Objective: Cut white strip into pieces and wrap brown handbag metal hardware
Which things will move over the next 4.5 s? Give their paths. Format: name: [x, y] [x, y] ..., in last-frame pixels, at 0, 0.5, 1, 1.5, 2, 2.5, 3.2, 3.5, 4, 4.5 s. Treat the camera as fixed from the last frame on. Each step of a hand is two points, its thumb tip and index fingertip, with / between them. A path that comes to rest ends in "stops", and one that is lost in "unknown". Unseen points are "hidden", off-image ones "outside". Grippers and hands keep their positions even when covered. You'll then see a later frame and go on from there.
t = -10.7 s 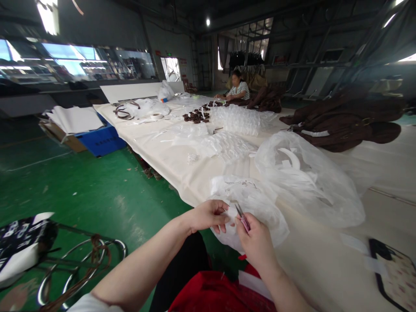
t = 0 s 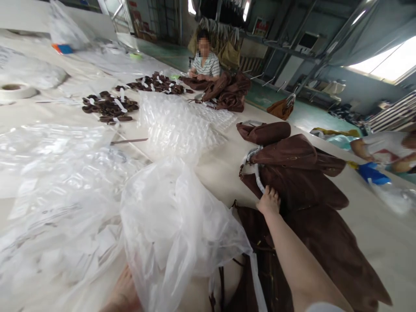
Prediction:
brown handbag: [296, 172] [295, 163] [265, 251] [243, 264] [241, 292] [241, 292] [246, 311] outside [232, 299] outside
right hand: [258, 202]/[267, 187] [298, 169]/[298, 165] outside/[326, 289] outside outside outside outside unknown

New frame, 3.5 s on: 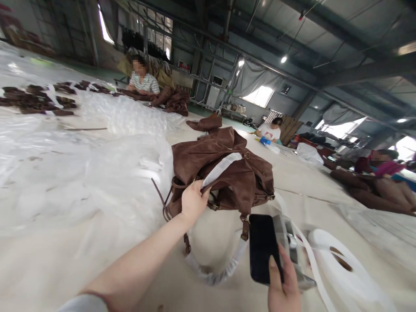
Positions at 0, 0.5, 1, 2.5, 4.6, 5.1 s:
brown handbag: [214, 176] [212, 176] [212, 174] [214, 177] [217, 187] [218, 188]
phone in patterned case: [265, 249] [236, 239] [212, 230] [208, 225] [268, 269] [275, 272]
left hand: [208, 187]/[206, 186] [208, 188]/[206, 185] [213, 195]/[214, 191] [215, 196]/[215, 192] unknown

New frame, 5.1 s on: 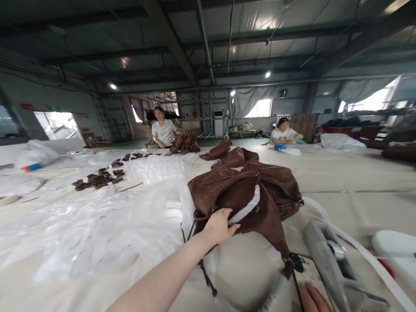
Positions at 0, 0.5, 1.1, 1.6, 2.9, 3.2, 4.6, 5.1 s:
thread snips with red ribbon: hidden hidden [388, 265] [388, 265] [388, 265] [388, 265] [357, 247] outside
brown handbag: [235, 206] [233, 210] [231, 195] [229, 248] [215, 266] stops
small white strip piece: hidden hidden hidden hidden outside outside [240, 304] [232, 311]
left hand: [238, 225]/[233, 213] [206, 182]/[203, 176] [229, 181]/[233, 175] [203, 256]/[222, 245] outside outside [243, 302]/[241, 303] outside

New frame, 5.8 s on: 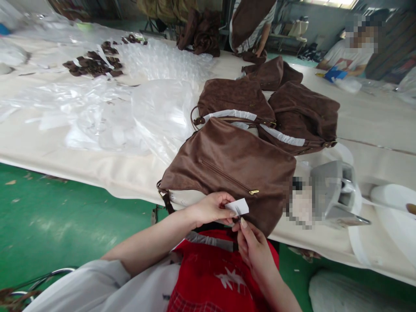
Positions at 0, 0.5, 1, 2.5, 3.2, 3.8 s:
thread snips with red ribbon: [239, 218] [240, 218] [241, 219] [241, 210] [392, 218] [412, 233]
small white strip piece: [238, 208] [240, 208] [241, 212] [230, 203] [264, 203] [315, 219]
left hand: [241, 217]/[236, 209] [242, 219]/[238, 208] [244, 223]/[241, 212] [236, 211]/[232, 194] [267, 205]/[263, 209] [319, 230]/[318, 229]
right hand: [242, 221]/[235, 232] [244, 222]/[237, 234] [244, 222]/[238, 234] [245, 207]/[236, 220] [383, 217]/[379, 226] [349, 234]/[338, 224]

